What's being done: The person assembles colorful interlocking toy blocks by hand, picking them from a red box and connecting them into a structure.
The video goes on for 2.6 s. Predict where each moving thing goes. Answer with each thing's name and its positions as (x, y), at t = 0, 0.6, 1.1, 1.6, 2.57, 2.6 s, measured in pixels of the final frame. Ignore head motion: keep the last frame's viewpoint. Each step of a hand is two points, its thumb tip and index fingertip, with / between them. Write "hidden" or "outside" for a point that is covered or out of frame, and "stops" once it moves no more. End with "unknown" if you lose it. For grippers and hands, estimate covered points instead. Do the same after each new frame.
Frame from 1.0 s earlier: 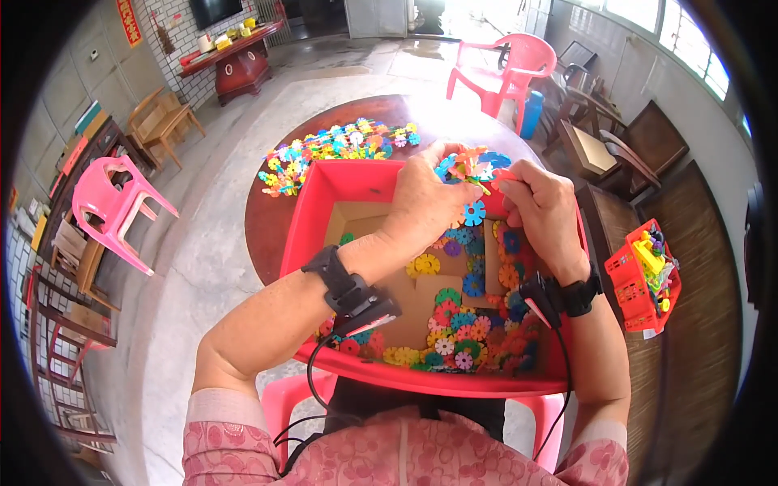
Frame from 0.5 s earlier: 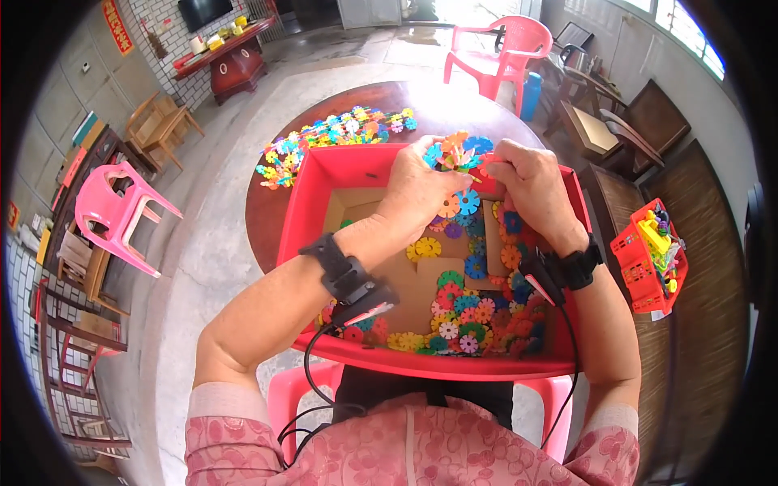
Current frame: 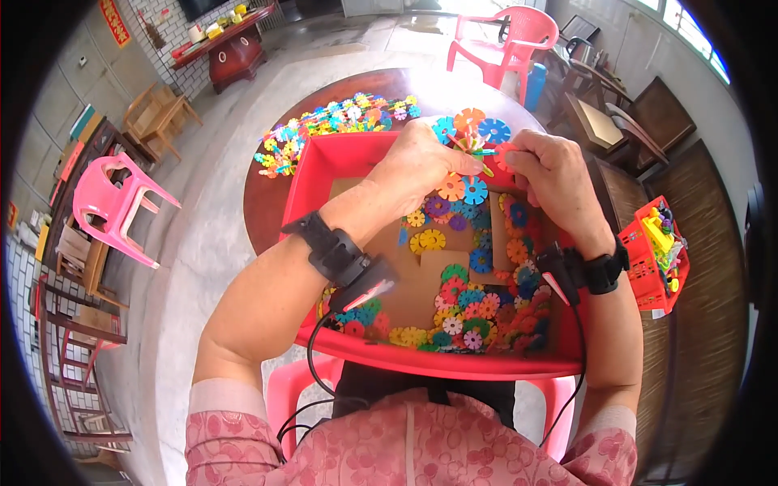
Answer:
colorful interlocking flower-disc structure: (470, 152) (475, 156) (455, 200) (445, 161) (452, 156) (452, 154)
left hand: (485, 161)/(484, 142) (491, 164)/(488, 137) (481, 156)/(480, 162) (462, 137)/(456, 135) stops
right hand: (512, 157)/(522, 158) (508, 158)/(522, 163) (487, 180)/(496, 180) (486, 224)/(472, 215) (446, 250)/(443, 247) (451, 229)/(446, 229)

